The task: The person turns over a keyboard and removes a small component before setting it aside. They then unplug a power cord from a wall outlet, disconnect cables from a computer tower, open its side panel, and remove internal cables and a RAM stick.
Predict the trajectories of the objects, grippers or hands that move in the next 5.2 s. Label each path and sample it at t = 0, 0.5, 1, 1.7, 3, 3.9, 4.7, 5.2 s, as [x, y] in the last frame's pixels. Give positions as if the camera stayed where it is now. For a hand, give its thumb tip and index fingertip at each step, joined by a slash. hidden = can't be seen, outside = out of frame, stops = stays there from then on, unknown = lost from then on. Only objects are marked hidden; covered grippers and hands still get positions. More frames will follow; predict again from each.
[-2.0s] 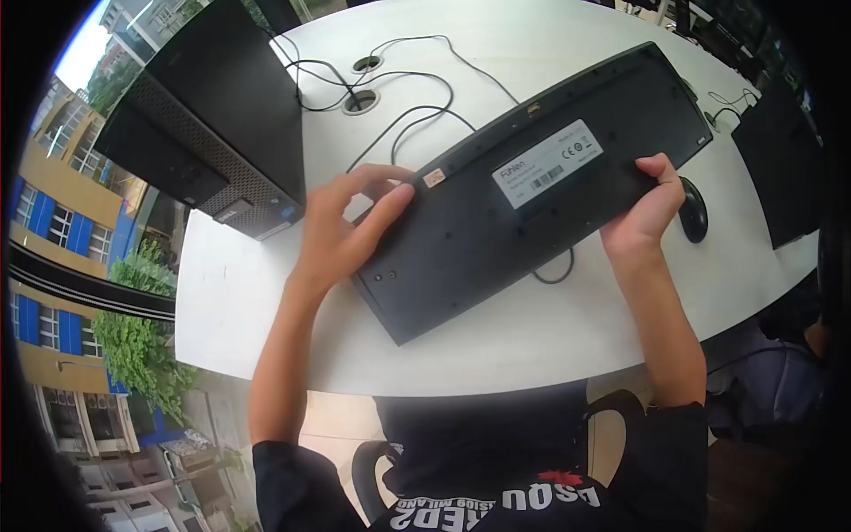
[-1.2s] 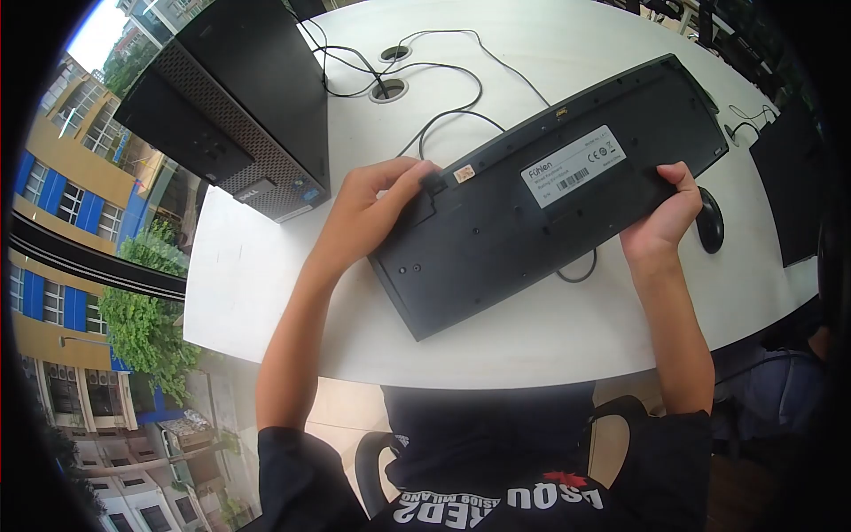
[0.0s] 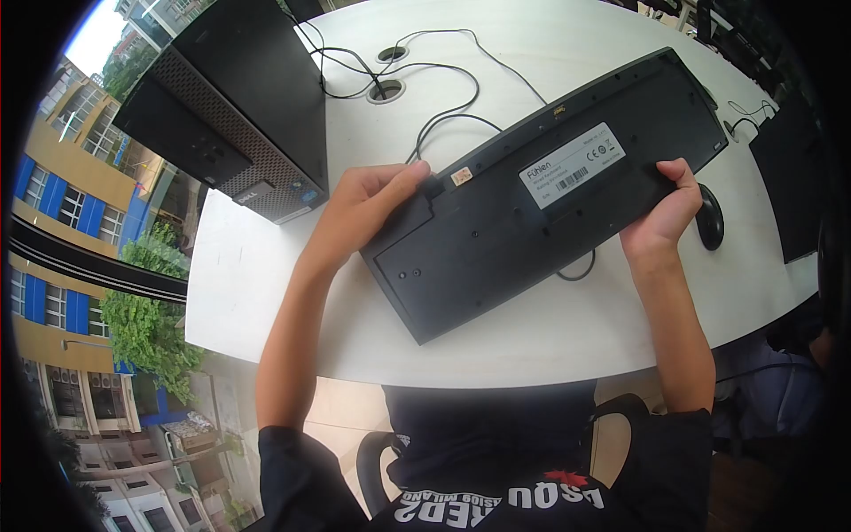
black keyboard: [555, 193] [557, 194] [544, 212] [531, 230] [533, 240] [553, 213] [539, 224] [546, 216]
left hand: [422, 166]/[434, 188] [423, 176]/[437, 186] [424, 186]/[433, 192] [426, 223]/[432, 223] [457, 281]/[468, 253] [446, 203]/[448, 171] [446, 211]/[438, 195] [450, 207]/[441, 196]
right hand: [662, 160]/[650, 146] [668, 159]/[655, 145] [671, 159]/[657, 148] [661, 155]/[648, 143] [647, 147]/[629, 134] [694, 163]/[679, 147] [676, 165]/[662, 153] [660, 163]/[646, 152]

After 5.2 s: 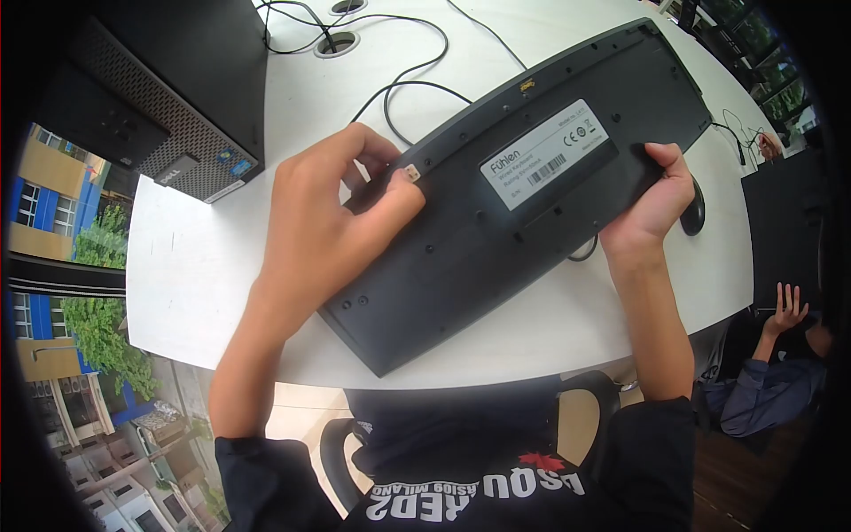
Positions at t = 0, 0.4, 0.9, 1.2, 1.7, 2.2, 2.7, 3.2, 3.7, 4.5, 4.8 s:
black keyboard: [521, 190] [508, 189] [469, 250] [477, 252] [478, 250] [479, 250] [475, 249] [477, 249] [469, 252] [475, 249] [476, 248]
left hand: [402, 177]/[391, 163] [391, 158]/[390, 144] [415, 188]/[420, 165] [407, 201]/[416, 182] [407, 193]/[415, 185] [420, 201]/[414, 191] [424, 194]/[410, 196] [417, 180]/[407, 180] [417, 196]/[406, 193] [424, 202]/[411, 185] [427, 193]/[414, 187]
right hand: [653, 141]/[637, 127] [630, 138]/[615, 130] [561, 159]/[558, 173] [571, 158]/[554, 164] [574, 159]/[557, 166] [573, 157]/[557, 165] [569, 156]/[553, 165] [571, 155]/[550, 162] [565, 157]/[544, 163] [571, 156]/[548, 161] [573, 156]/[548, 158]

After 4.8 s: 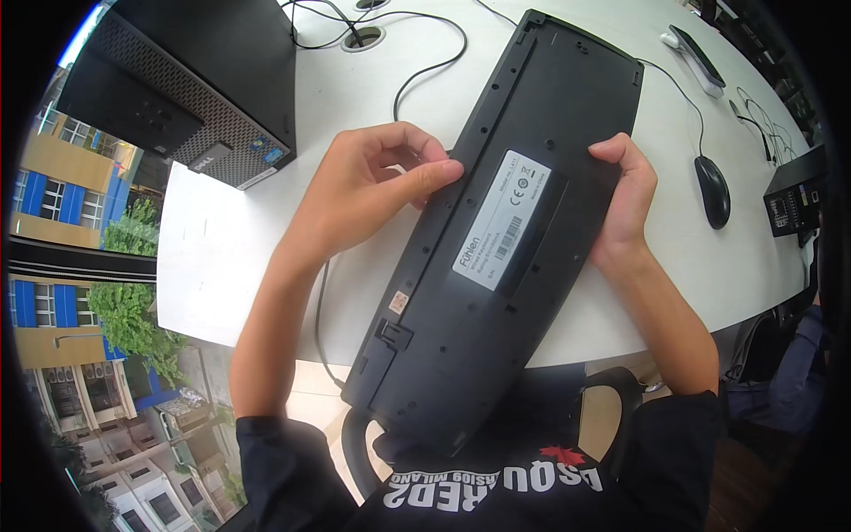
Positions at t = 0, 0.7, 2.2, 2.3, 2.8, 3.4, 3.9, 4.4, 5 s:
black keyboard: [507, 230] [509, 230] [508, 229] [509, 229] [539, 177] [562, 151] [562, 156] [563, 156] [582, 154]
left hand: [459, 174]/[446, 169] [457, 157]/[448, 170] [456, 190]/[458, 148] [459, 191]/[458, 148] [440, 160]/[444, 149] [438, 154]/[422, 122] [419, 122]/[414, 121] [431, 119]/[426, 123] [424, 140]/[436, 124]
right hand: [599, 141]/[575, 143] [602, 142]/[578, 144] [601, 143]/[571, 141] [600, 144]/[568, 141] [669, 119]/[646, 97] [680, 122]/[662, 104] [675, 123]/[657, 105] [679, 124]/[662, 107] [682, 121]/[663, 97]

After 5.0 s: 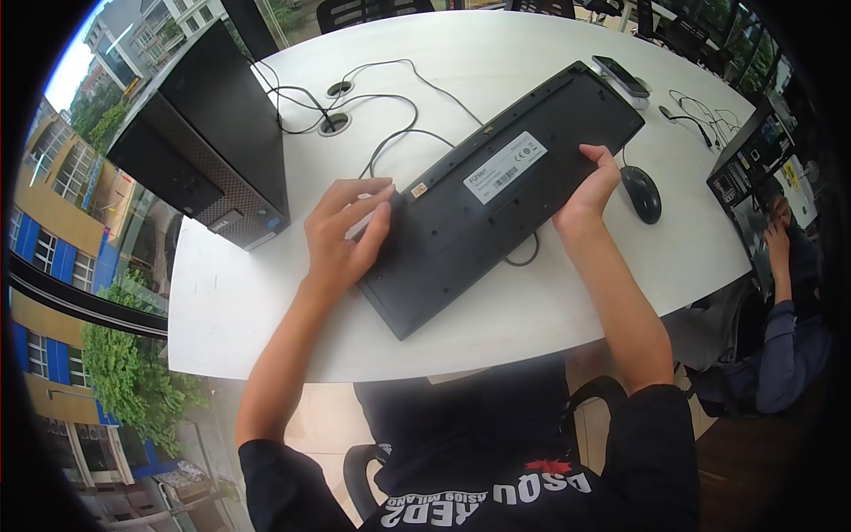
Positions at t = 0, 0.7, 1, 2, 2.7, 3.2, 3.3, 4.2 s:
black keyboard: [500, 194] [608, 203] [729, 249] [480, 306] [476, 240] [473, 234] [474, 232] [466, 229]
black keyboard cable: [399, 132] [399, 132] [475, 204] [387, 147] [392, 148] [382, 146] stops
left hand: [382, 204]/[390, 192] [400, 160]/[401, 146] [507, 225]/[518, 191] [375, 175]/[374, 163] [343, 176]/[341, 171] [354, 183]/[351, 179] [355, 183]/[352, 180] [404, 299]/[387, 262]
right hand: [586, 144]/[570, 130] [715, 156]/[703, 142] [812, 206]/[798, 177] [465, 342]/[406, 327] [421, 300]/[390, 257] [411, 303]/[386, 258] [410, 307]/[389, 261] [454, 295]/[439, 257]

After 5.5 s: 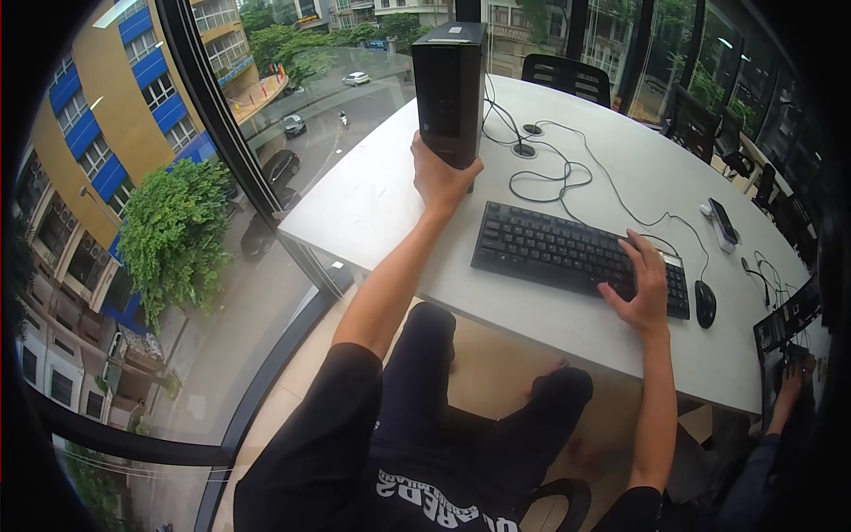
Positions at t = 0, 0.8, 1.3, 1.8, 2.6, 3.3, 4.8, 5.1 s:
black computer tower: [449, 100] [445, 111] [477, 92] stops
black power cord: hidden hidden hidden hidden hidden [543, 327] [511, 248] [512, 283]
left hand: [478, 163]/[423, 131] [466, 169]/[413, 136] [502, 319]/[509, 302] [501, 332]/[509, 309] [496, 333]/[502, 313] [484, 368]/[473, 391] [539, 218]/[535, 220] [529, 277]/[526, 272]
right hand: [608, 285]/[626, 244] [600, 276]/[622, 245] [612, 382]/[626, 359] [605, 388]/[627, 364] [597, 385]/[624, 366] [519, 388]/[514, 384] [550, 384]/[543, 381] [550, 377]/[541, 374]

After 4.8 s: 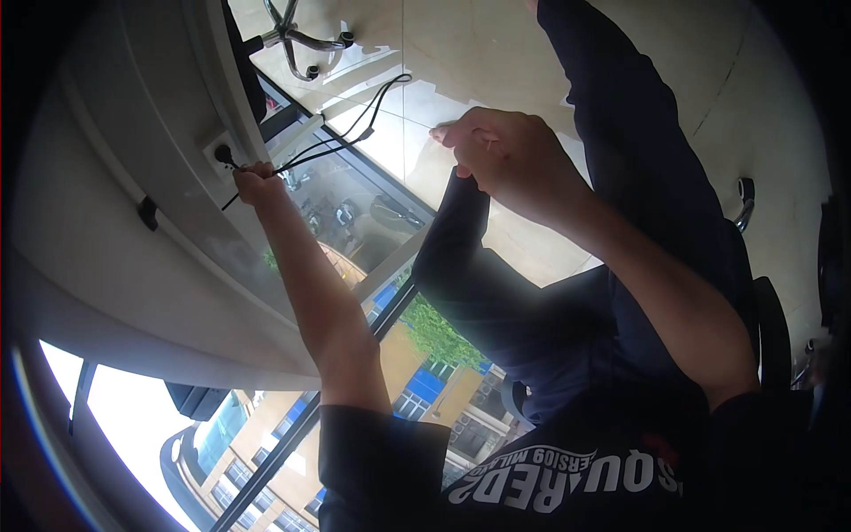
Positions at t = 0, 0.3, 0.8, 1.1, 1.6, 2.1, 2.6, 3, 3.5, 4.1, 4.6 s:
black keyboard: [173, 297] [173, 297] [173, 297] [173, 297] [173, 297] [173, 297] [173, 297] [162, 319] [141, 306] [145, 317] [171, 364]
black computer tower: [197, 402] [197, 402] [197, 402] [197, 402] [197, 402] [197, 402] [197, 402] [205, 402] [225, 403] [253, 444] [264, 444]
black power cord: [299, 160] [336, 154] [424, 117] [438, 116] hidden hidden hidden [467, 211] stops
left hand: [239, 165]/[242, 173] [311, 145]/[308, 148] [506, 115]/[516, 118] [485, 78]/[492, 82] [441, 102]/[454, 89] [362, 478]/[368, 429] [215, 386]/[246, 407] [209, 377]/[239, 413] [235, 391]/[250, 400] [282, 436]/[287, 438] [311, 441]/[299, 433]
right hand: [464, 143]/[464, 150] [444, 149]/[445, 157] [501, 128]/[496, 137] [483, 131]/[482, 136] [427, 199]/[447, 188] [341, 207]/[339, 166] [346, 504]/[339, 482] [218, 363]/[182, 363] [194, 327]/[165, 328] [165, 316]/[148, 306] [180, 371]/[173, 342]

